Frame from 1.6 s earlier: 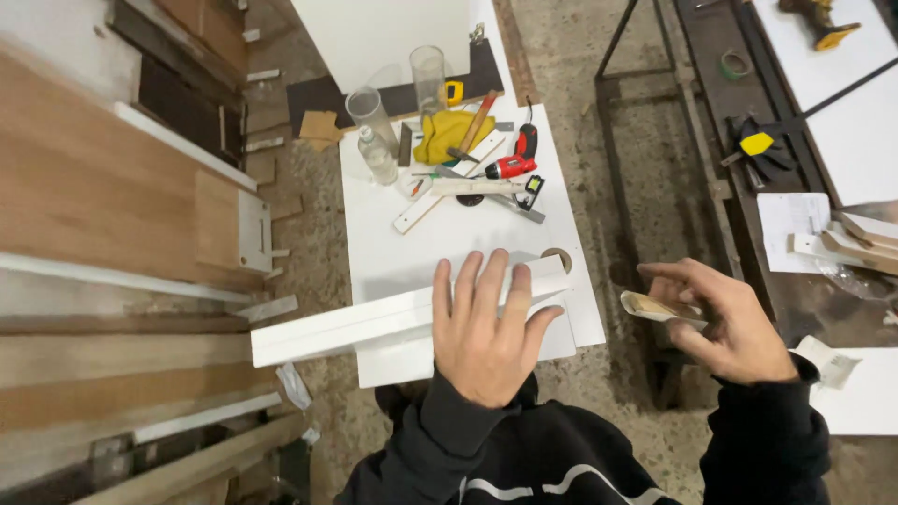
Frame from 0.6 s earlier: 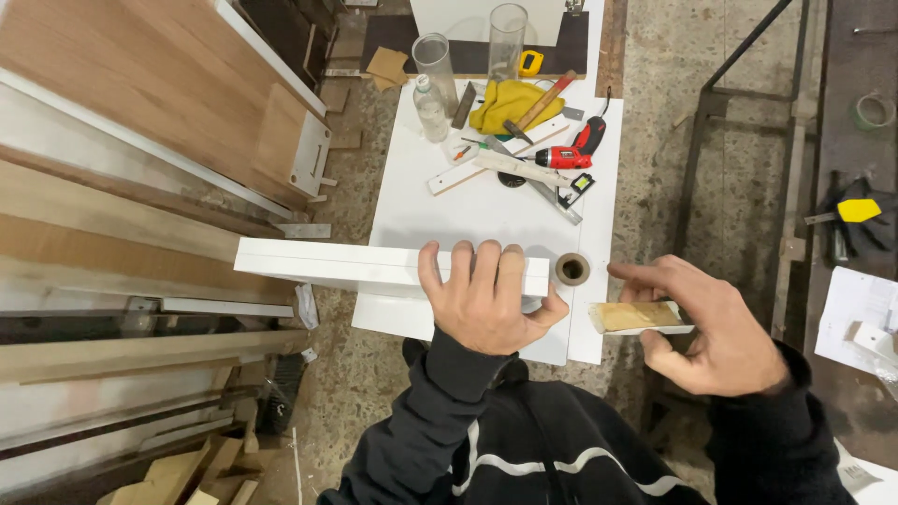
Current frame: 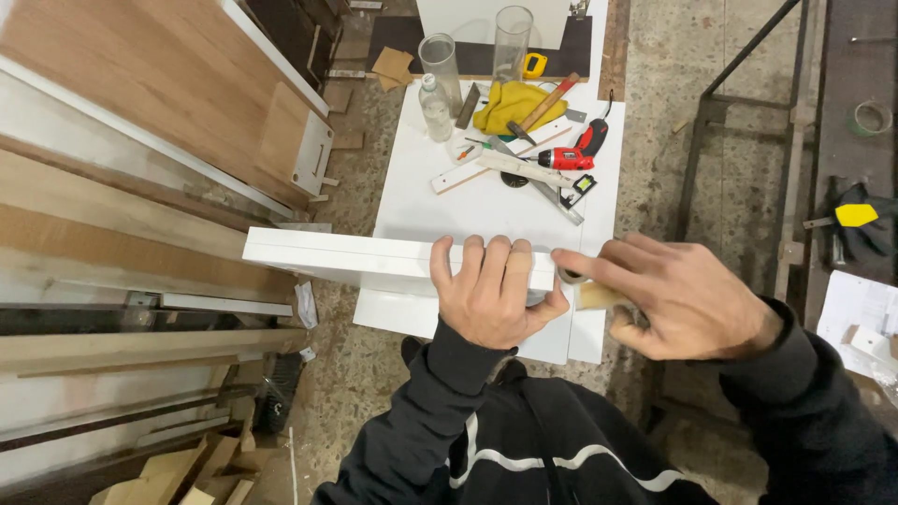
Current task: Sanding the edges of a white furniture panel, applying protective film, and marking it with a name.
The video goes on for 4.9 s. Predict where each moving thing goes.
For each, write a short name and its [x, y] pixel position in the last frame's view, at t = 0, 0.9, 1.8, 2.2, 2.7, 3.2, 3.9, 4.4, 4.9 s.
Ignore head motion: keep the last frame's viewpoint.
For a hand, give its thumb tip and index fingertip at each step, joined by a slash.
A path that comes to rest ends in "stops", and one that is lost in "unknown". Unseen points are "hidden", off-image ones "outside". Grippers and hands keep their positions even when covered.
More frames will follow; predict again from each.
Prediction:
small wooden sanding block: [600, 296] [624, 267] [630, 269] [578, 263] [568, 265] [579, 263] [566, 234] [545, 232] [536, 228]
left hand: [557, 275]/[518, 244] [552, 281]/[521, 241] [549, 301]/[538, 265] [501, 308]/[513, 274] [502, 317]/[514, 284] [494, 299]/[504, 261] [505, 276]/[500, 249] stops
right hand: [620, 314]/[559, 242] [628, 288]/[621, 247] [644, 292]/[650, 253] [597, 297]/[596, 272] [588, 295]/[585, 273] [598, 295]/[602, 272] [584, 265]/[579, 243] [561, 263]/[555, 243] [558, 260]/[551, 241]

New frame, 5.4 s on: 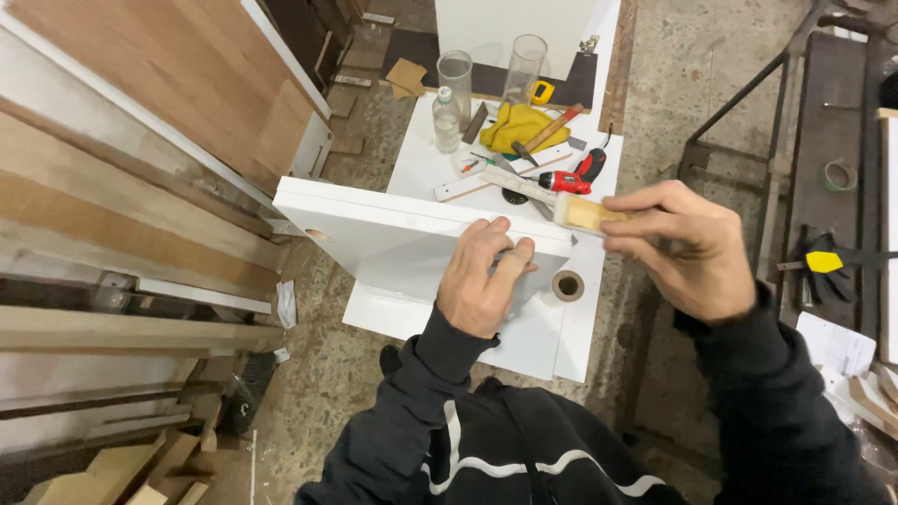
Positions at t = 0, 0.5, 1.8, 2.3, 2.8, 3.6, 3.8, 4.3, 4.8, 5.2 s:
white furniture panel pair: [418, 245] [421, 239] [429, 243] [425, 243] [427, 242] [422, 248] [426, 249] [432, 260] [418, 270] [418, 270]
small wooden sanding block: [592, 216] [607, 222] [591, 237] [645, 252] [610, 274] [640, 325] [659, 323] [630, 348] [549, 354] [538, 334]
left hand: [528, 259]/[529, 239] [531, 261]/[530, 240] [535, 266]/[522, 258] [533, 271]/[522, 264] [531, 275]/[524, 264] [531, 284]/[530, 264] [468, 262]/[472, 239] [385, 276]/[405, 254] [292, 337]/[294, 333] [283, 350]/[285, 346]
right hand: [611, 248]/[607, 231] [618, 252]/[611, 234] [610, 258]/[606, 238] [657, 273]/[636, 217] [624, 297]/[583, 229] [660, 355]/[634, 298] [677, 350]/[671, 300] [648, 357]/[646, 319] [550, 357]/[552, 335] [532, 338]/[543, 325]

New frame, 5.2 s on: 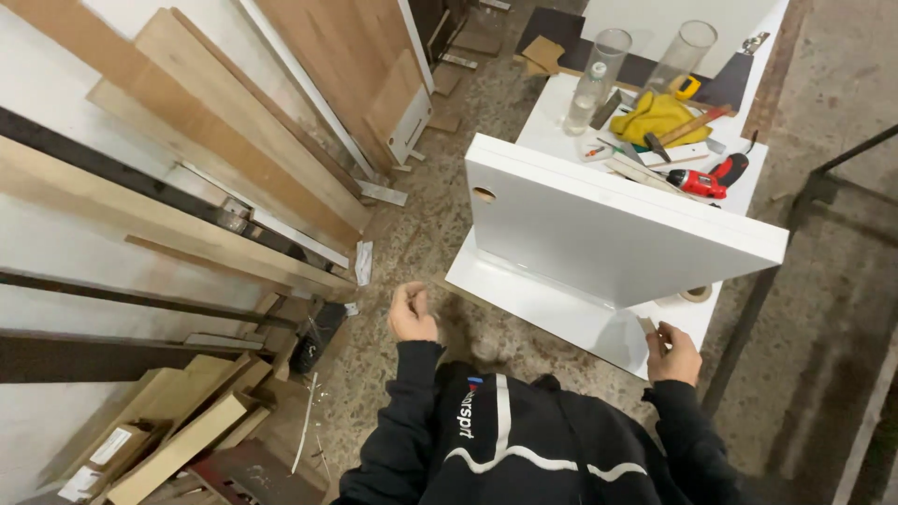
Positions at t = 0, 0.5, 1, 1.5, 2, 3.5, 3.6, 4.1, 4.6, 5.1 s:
white furniture panel pair: [596, 229] [596, 229] [596, 229] [596, 233] [570, 229] [527, 205] [531, 199] [518, 267] [516, 295] [521, 294]
small wooden sanding block: [651, 331] [631, 329] stops
left hand: [418, 290]/[419, 286] [410, 294]/[421, 283] [423, 279]/[429, 289] [459, 241]/[451, 198] [473, 204]/[469, 195] [636, 231]/[602, 176] [613, 261]/[583, 197] [604, 295]/[594, 244] [571, 378]/[580, 340] [453, 284]/[441, 259]
right hand: [649, 333]/[662, 323] [613, 355]/[626, 359] [576, 371]/[587, 367] [669, 317]/[726, 303] [663, 253]/[654, 268] [560, 427]/[568, 385] [570, 370]/[622, 367] [522, 368]/[522, 372] unknown

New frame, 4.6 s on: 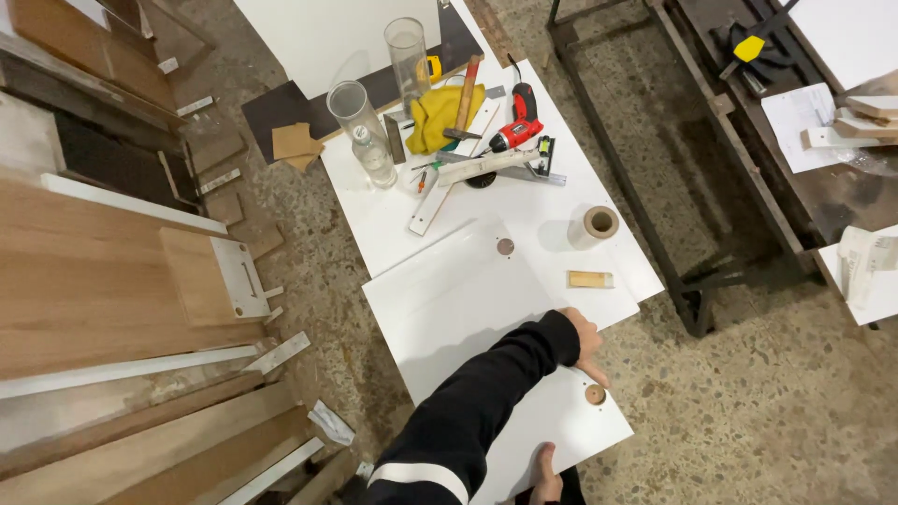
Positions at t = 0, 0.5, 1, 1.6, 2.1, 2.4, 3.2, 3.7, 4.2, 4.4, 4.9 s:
white furniture panel pair: [491, 358] [489, 343] [482, 328] [482, 337] [482, 337] [482, 337] [482, 337] [482, 337] [474, 323] [470, 335] [485, 342]
roll of clear stretch film: [593, 226] [593, 226] [606, 256] [643, 423] outside outside outside [574, 446] [589, 411] [591, 403] hidden
left hand: [601, 389]/[571, 346] [439, 403]/[407, 392] [452, 424]/[440, 422] [569, 438]/[523, 397] outside outside [473, 499]/[466, 494] [443, 427]/[439, 428] [433, 411]/[434, 417] [441, 409]/[436, 408] [455, 420]/[441, 418]

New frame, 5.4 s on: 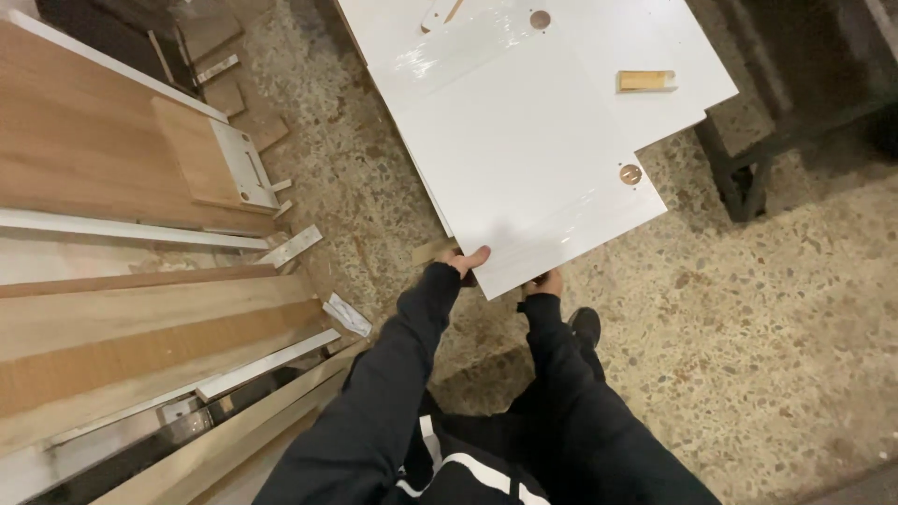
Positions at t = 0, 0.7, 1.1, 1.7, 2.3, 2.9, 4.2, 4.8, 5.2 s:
white furniture panel pair: [508, 151] [506, 157] [508, 166] [502, 178] [488, 180] [480, 168] [506, 151] [485, 150] [485, 150]
roll of clear stretch film: hidden [485, 293] [483, 306] [482, 310] [460, 278] [675, 136] [425, 291] [432, 286] [450, 285]
left hand: [486, 249]/[480, 249] [505, 255]/[491, 263] [508, 271]/[490, 272] [486, 273]/[463, 253] [465, 271]/[478, 267] [447, 264]/[451, 296] [469, 252]/[469, 283] [414, 272]/[414, 282] [437, 273]/[412, 273]
right hand: [527, 268]/[535, 258] [487, 291]/[491, 278] [480, 314]/[486, 300] [480, 321]/[482, 312] [485, 280]/[461, 250] [680, 142]/[652, 120] [546, 286]/[554, 264] [456, 293]/[461, 284] [468, 297]/[465, 298]

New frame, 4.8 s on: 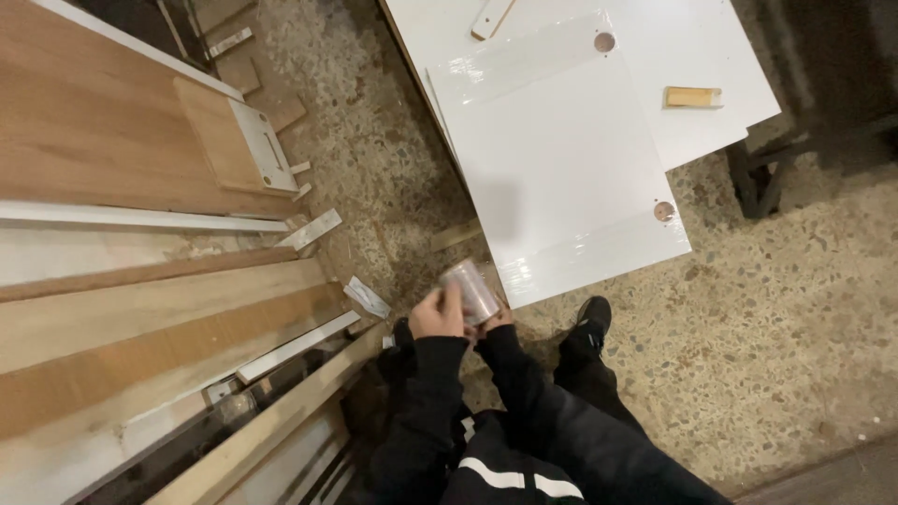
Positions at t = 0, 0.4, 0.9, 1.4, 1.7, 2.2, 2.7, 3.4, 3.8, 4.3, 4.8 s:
white furniture panel pair: [557, 159] [557, 159] [557, 159] [539, 171] [547, 170] [561, 161] [586, 164] [539, 179] [534, 186] [531, 186] [536, 180]
small wooden sanding block: [692, 97] [692, 97] [692, 97] [692, 97] [692, 97] [692, 97] [692, 97] [674, 112] [663, 121] stops
roll of clear stretch film: [470, 293] [486, 291] [512, 297] [524, 276] [656, 227] [740, 216] [726, 165] [702, 81] [632, 62] stops
left hand: [465, 288]/[459, 294] [485, 286]/[454, 282] [518, 292]/[486, 271] [480, 258]/[489, 261] [484, 256]/[494, 290] [484, 260]/[487, 298] [499, 258]/[495, 269] [462, 260]/[474, 294] [465, 266]/[471, 281] stops
right hand: [493, 300]/[497, 290] [502, 302]/[498, 303] [519, 326]/[533, 274] [508, 304]/[538, 259] [634, 249]/[672, 209] [717, 229]/[762, 211] [645, 244]/[673, 236] [684, 99]/[728, 58] [658, 126]/[694, 102] [664, 228]/[661, 235] [634, 222]/[656, 233]

